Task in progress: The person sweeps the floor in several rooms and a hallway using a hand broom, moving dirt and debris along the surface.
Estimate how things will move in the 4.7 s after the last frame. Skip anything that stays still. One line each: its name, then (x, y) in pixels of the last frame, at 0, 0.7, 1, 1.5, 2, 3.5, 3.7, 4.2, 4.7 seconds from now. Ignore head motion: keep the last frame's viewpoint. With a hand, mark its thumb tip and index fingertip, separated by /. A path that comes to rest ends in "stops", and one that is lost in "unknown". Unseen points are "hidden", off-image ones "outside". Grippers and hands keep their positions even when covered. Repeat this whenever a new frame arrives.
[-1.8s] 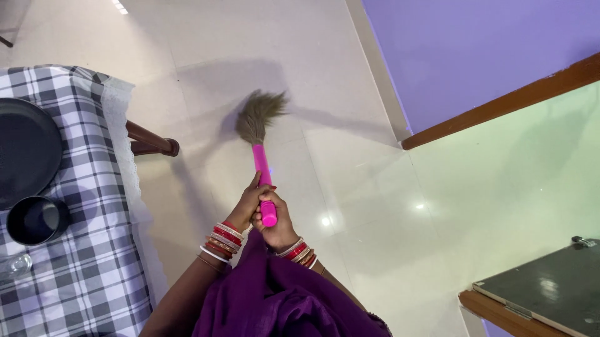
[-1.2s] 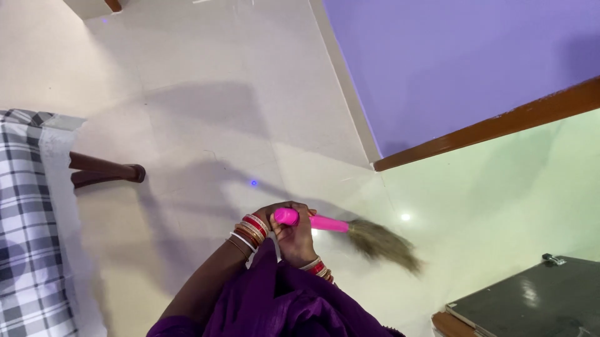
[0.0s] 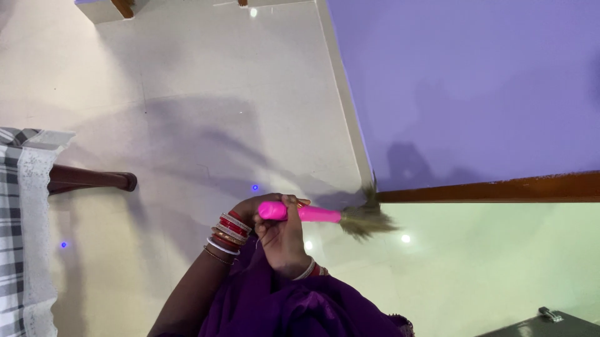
grass broom with pink handle: (334, 216) (286, 86) (242, 56) (223, 13) (274, 15) outside outside (249, 73) (152, 32)
left hand: (292, 209)/(307, 205) (264, 101)/(274, 103) (228, 92)/(233, 95) (243, 55)/(244, 57) (286, 36)/(285, 44) (247, 7)/(234, 16) (262, 18)/(255, 9) (249, 92)/(261, 100) (192, 44)/(188, 59)
right hand: (288, 198)/(273, 203) (263, 86)/(254, 94) (227, 80)/(228, 89) (246, 67)/(245, 74) (283, 49)/(282, 53) (254, 24)/(256, 32) (259, 35)/(260, 44) (232, 74)/(234, 83) (197, 48)/(201, 57)

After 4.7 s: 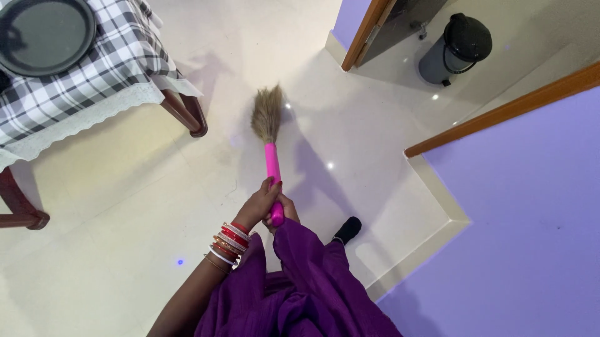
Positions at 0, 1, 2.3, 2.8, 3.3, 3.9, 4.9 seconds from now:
grass broom with pink handle: (270, 148) (285, 254) (321, 145) (354, 221) (352, 118) (379, 179) (308, 64)
left hand: (276, 187)/(270, 181) (324, 234)/(314, 239) (373, 178)/(351, 180) (385, 201)/(393, 206) (379, 140)/(376, 139) (411, 170)/(423, 174) (362, 91)/(368, 97)
right hand: (275, 193)/(268, 200) (336, 239)/(344, 244) (382, 187)/(383, 192) (396, 210)/(395, 215) (387, 148)/(385, 153) (426, 167)/(424, 174) (382, 90)/(380, 97)

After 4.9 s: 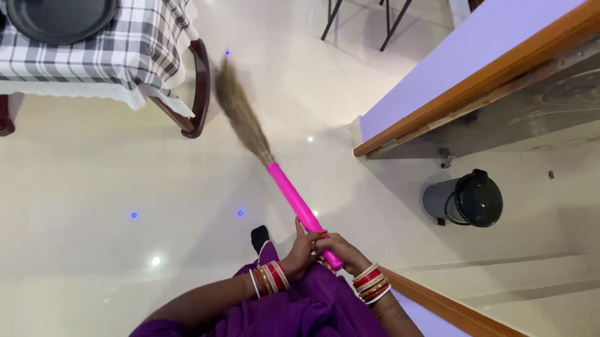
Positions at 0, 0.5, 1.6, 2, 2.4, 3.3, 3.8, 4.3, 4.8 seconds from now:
grass broom with pink handle: (273, 168) (265, 153) (346, 184) (355, 115) (287, 172) (236, 111) (232, 56) (243, 45) (279, 45)
left hand: (307, 225)/(318, 228) (288, 183)/(288, 183) (383, 198)/(391, 206) (374, 154)/(371, 151) (330, 200)/(342, 205) (267, 156)/(260, 148) (254, 102)/(252, 100) (258, 79)/(257, 82) (271, 99)/(273, 96)
right hand: (318, 243)/(315, 246) (285, 190)/(282, 191) (392, 200)/(388, 205) (375, 159)/(371, 165) (338, 211)/(336, 216) (264, 162)/(263, 164) (248, 104)/(246, 110) (251, 84)/(248, 92) (257, 99)/(261, 103)

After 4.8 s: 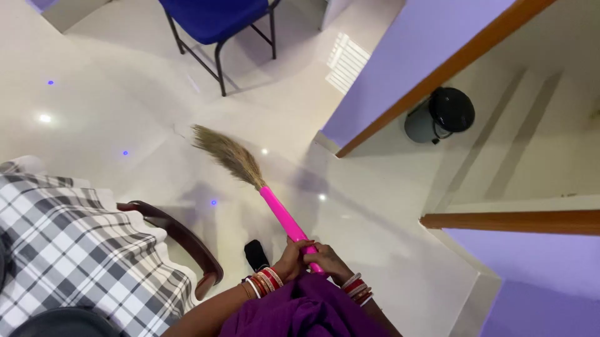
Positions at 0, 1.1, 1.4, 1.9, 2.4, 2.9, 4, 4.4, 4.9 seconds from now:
grass broom with pink handle: (265, 192) (402, 245) (338, 217) (241, 156) (317, 199) (318, 249) (292, 227) (277, 262) (184, 161)
left hand: (314, 245)/(302, 233) (391, 276)/(387, 263) (331, 249)/(328, 243) (255, 180)/(250, 175) (301, 244)/(299, 227) (303, 255)/(301, 241) (291, 251)/(290, 248) (268, 261)/(267, 257) (178, 175)/(186, 171)
right hand: (307, 259)/(306, 253) (390, 278)/(382, 283) (334, 253)/(327, 260) (260, 185)/(256, 191) (293, 260)/(287, 265) (300, 258)/(294, 265) (263, 275)/(254, 284) (246, 263)/(242, 282) (151, 172)/(154, 192)

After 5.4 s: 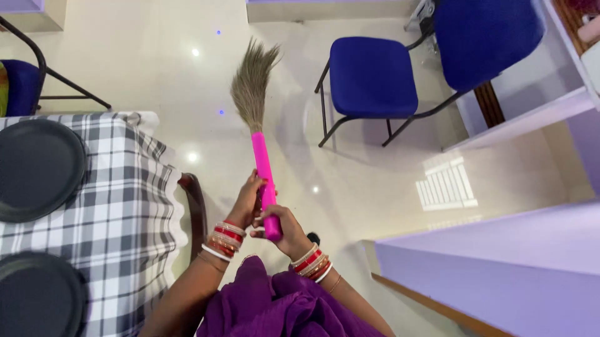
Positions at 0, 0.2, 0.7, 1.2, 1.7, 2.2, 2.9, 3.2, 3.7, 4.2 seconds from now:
grass broom with pink handle: (258, 138) (299, 147) (312, 139) (265, 29) outside outside (291, 74) (289, 65) outside outside
left hand: (263, 181)/(262, 170) (304, 182)/(300, 174) (317, 156)/(320, 155) (277, 44)/(278, 47) outside outside (294, 54)/(294, 70) (291, 54)/(288, 64) outside outside/(298, 2)
right hand: (266, 211)/(261, 212) (306, 190)/(302, 195) (321, 157)/(317, 162) (282, 47)/(279, 54) outside outside (295, 41)/(300, 48) (298, 28)/(301, 37) outside outside

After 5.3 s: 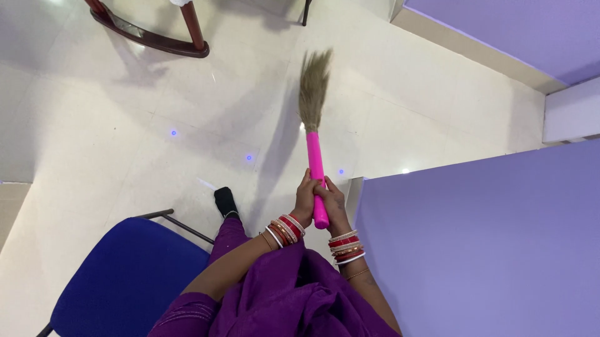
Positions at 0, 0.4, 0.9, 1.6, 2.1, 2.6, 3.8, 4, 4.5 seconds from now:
grass broom with pink handle: (312, 137) (229, 174) (295, 197) (325, 143) (177, 150) (154, 121) (216, 56) (223, 81) (278, 73)
left hand: (317, 180)/(311, 167) (267, 198)/(250, 195) (322, 220)/(329, 227) (333, 199)/(322, 178) (223, 170)/(205, 170) (188, 131)/(190, 133) (236, 95)/(238, 97) (234, 105)/(237, 110) (262, 99)/(268, 100)
right hand: (316, 187)/(324, 177) (273, 202)/(266, 201) (326, 223)/(319, 225) (331, 205)/(337, 191) (225, 173)/(222, 166) (179, 121)/(180, 131) (232, 88)/(230, 95) (234, 102)/(230, 109) (261, 96)/(264, 99)

